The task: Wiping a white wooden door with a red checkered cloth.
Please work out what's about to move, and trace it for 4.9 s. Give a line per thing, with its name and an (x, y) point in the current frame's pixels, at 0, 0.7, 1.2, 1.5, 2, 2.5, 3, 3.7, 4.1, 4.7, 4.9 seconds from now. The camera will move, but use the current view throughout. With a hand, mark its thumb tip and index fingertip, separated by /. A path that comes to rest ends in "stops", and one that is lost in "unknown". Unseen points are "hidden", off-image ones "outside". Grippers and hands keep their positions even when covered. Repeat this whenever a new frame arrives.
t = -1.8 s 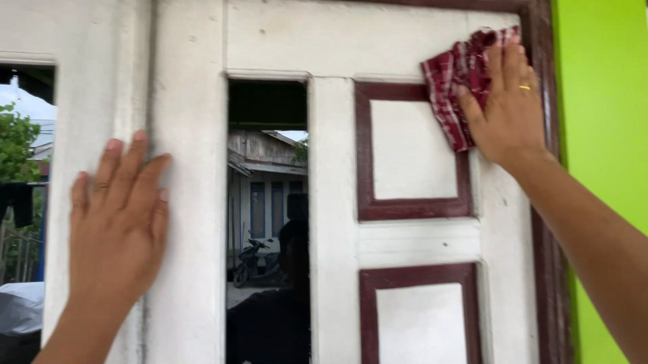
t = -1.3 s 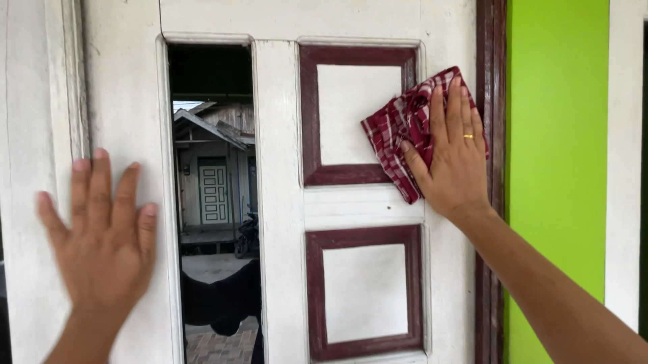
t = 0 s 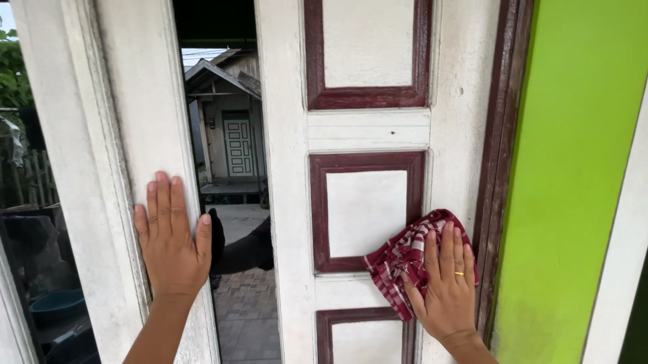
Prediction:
red checkered cloth: (421, 263) (397, 113) (307, 188) (355, 241) (385, 190) (309, 201) (314, 247) (321, 86) (337, 79) (374, 30) (336, 51)
right hand: (406, 273)/(436, 230) (374, 116)/(414, 69) (284, 208)/(292, 155) (336, 270)/(340, 213) (361, 196)/(393, 151) (279, 220)/(297, 164) (310, 289)/(271, 245) (291, 100)/(302, 28) (312, 92)/(327, 23) (339, 10)/outside (301, 38)/outside

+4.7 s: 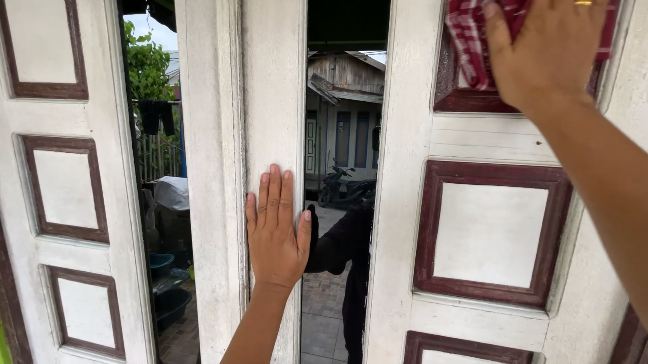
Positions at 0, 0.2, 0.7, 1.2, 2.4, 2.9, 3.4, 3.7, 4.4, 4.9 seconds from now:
red checkered cloth: (521, 28) (472, 51) (525, 69) outside outside outside outside (262, 38) (300, 36) (299, 112)
left hand: (304, 210)/(287, 173) (304, 210)/(285, 173) (305, 212)/(285, 176) (307, 209)/(289, 173) (241, 183)/(228, 145) (229, 198)/(225, 155) (222, 199)/(216, 156) (217, 201)/(207, 154) (220, 197)/(206, 151) (211, 194)/(199, 150)
right hand: (487, 6)/outside (439, 36)/outside (504, 69)/(553, 6) outside outside outside outside (243, 35)/outside (274, 23)/outside (284, 113)/(304, 70)

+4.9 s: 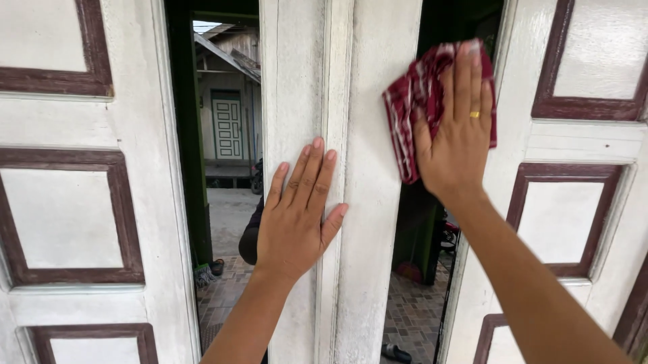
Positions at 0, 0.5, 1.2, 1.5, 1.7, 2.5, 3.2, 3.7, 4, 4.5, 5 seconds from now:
red checkered cloth: (439, 107) (424, 222) (418, 337) (417, 323) (423, 274) (463, 67) outside (444, 45) outside outside (389, 63)
left hand: (345, 204)/(330, 153) (347, 242)/(324, 202) (355, 245)/(330, 205) (355, 246)/(332, 205) (355, 246)/(331, 205) (364, 246)/(343, 206) (331, 147)/(321, 104) (322, 148)/(311, 103) (317, 148)/(307, 105) (313, 150)/(304, 110) (313, 156)/(302, 110)
right hand: (422, 108)/(450, 61) (404, 228)/(430, 186) (397, 345)/(418, 304) (399, 329)/(420, 288) (408, 279)/(433, 237) (439, 74)/(480, 8) outside (433, 34)/outside outside outside (360, 72)/(386, 1)

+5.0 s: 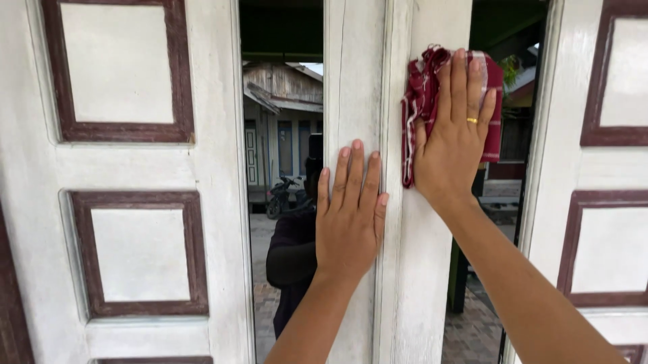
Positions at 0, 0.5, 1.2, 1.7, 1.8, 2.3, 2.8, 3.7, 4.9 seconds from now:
red checkered cloth: (450, 111) (437, 249) (421, 331) (431, 195) (431, 162) (439, 57) outside outside (374, 262)
left hand: (384, 195)/(373, 153) (371, 255)/(367, 215) (363, 268)/(360, 229) (363, 269)/(360, 229) (362, 267)/(359, 227) (366, 269)/(363, 231) (365, 270)/(364, 240) (260, 198)/(266, 168) (233, 201)/(248, 171)
right hand: (419, 118)/(449, 62) (411, 254)/(433, 213) (396, 343)/(413, 300) (401, 202)/(420, 151) (400, 173)/(422, 117) (404, 68)/(434, 1) outside outside (351, 256)/(376, 216)

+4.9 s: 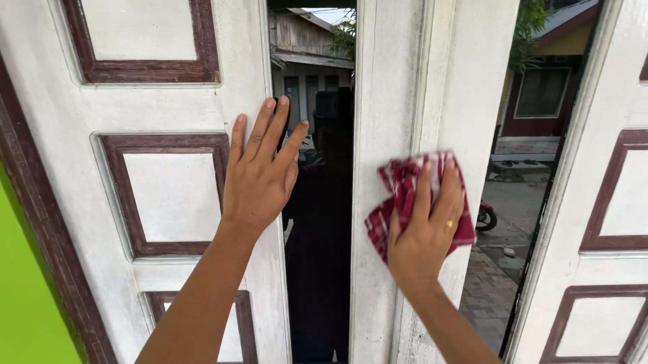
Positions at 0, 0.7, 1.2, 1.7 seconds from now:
red checkered cloth: (421, 210) (405, 332) (440, 153) (426, 98)
left hand: (291, 154)/(304, 124) (344, 233)/(348, 199) (478, 235)/(467, 181) (586, 159)/(560, 98)
right hand: (398, 205)/(427, 167) (375, 338)/(400, 303) (405, 147)/(441, 95) (432, 60)/(429, 26)

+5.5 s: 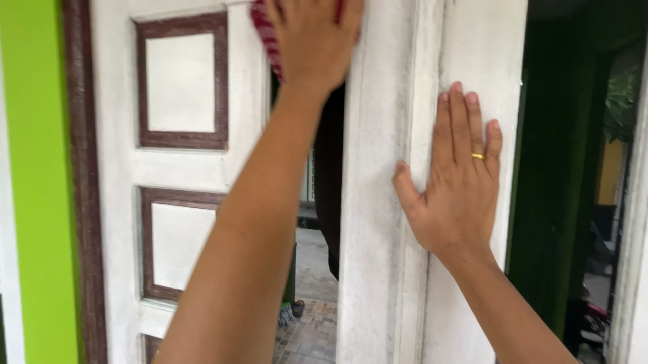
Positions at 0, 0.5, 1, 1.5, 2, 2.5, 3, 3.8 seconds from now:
red checkered cloth: hidden outside outside outside outside outside outside (159, 31)
right hand: (405, 166)/(448, 98) (410, 164)/(460, 93) (412, 161)/(462, 91) (413, 159)/(461, 92) (338, 53)/outside (295, 63)/(324, 4) (185, 125)/(172, 71) (181, 127)/(186, 86)

